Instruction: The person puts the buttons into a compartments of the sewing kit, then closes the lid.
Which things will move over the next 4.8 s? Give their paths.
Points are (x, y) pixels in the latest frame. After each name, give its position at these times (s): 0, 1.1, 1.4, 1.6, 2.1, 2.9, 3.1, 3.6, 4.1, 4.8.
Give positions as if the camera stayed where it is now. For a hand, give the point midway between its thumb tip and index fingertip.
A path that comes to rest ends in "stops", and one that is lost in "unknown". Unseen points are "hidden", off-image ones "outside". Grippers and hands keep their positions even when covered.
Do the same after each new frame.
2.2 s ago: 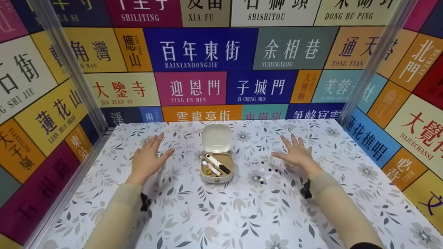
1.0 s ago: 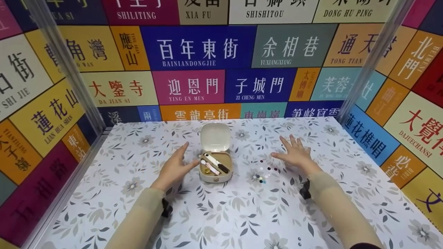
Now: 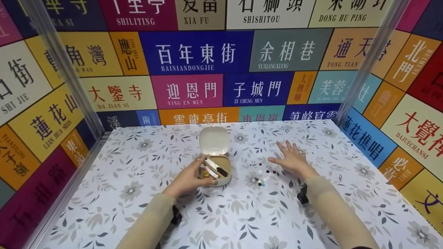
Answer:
right hand: (278, 147) (278, 147) (280, 149) (281, 151) (283, 155) (283, 159) (282, 161) (281, 166) stops

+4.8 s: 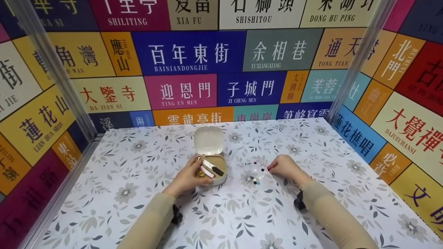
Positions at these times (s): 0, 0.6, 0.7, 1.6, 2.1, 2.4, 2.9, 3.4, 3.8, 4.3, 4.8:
small red button: (269, 170) (270, 170) (269, 170) (269, 169) (266, 166) (265, 165) (263, 165) (260, 164) (258, 162) (255, 161) (252, 161)
right hand: (273, 167) (274, 167) (274, 166) (273, 164) (271, 162) (270, 161) (267, 161) (264, 160) (263, 158) (260, 157) (256, 157)

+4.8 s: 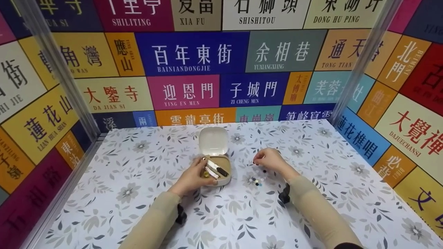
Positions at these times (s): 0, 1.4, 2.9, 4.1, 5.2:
small red button: (254, 163) (250, 160) (243, 159) (231, 164) (231, 166)
right hand: (259, 158) (254, 156) (247, 154) (235, 160) (234, 163)

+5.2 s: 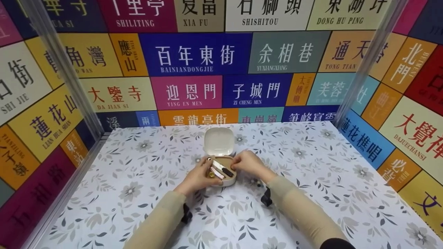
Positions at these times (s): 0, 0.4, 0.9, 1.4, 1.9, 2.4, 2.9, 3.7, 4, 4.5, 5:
right hand: (236, 164) (235, 164) (235, 162) (250, 157) (266, 160) (271, 167) stops

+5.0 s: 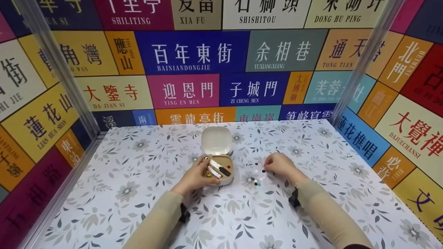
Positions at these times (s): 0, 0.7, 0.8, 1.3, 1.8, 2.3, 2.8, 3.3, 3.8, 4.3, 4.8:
small translucent button: (264, 167) (264, 166) (264, 166) (263, 165) (261, 165) (259, 164) (259, 164) (257, 164) (256, 163) (254, 163) (251, 161)
right hand: (270, 165) (270, 163) (270, 163) (269, 162) (266, 162) (264, 161) (263, 161) (262, 161) (261, 161) (259, 160) (255, 158)

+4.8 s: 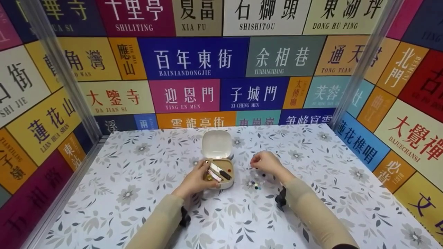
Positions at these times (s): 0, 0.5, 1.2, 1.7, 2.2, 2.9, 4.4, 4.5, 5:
small translucent button: (251, 165) (248, 164) (243, 164) (238, 164) (233, 164) (230, 166) stops
right hand: (256, 162) (252, 161) (248, 161) (243, 160) (236, 161) (234, 163) (234, 164) (234, 163) (247, 159)

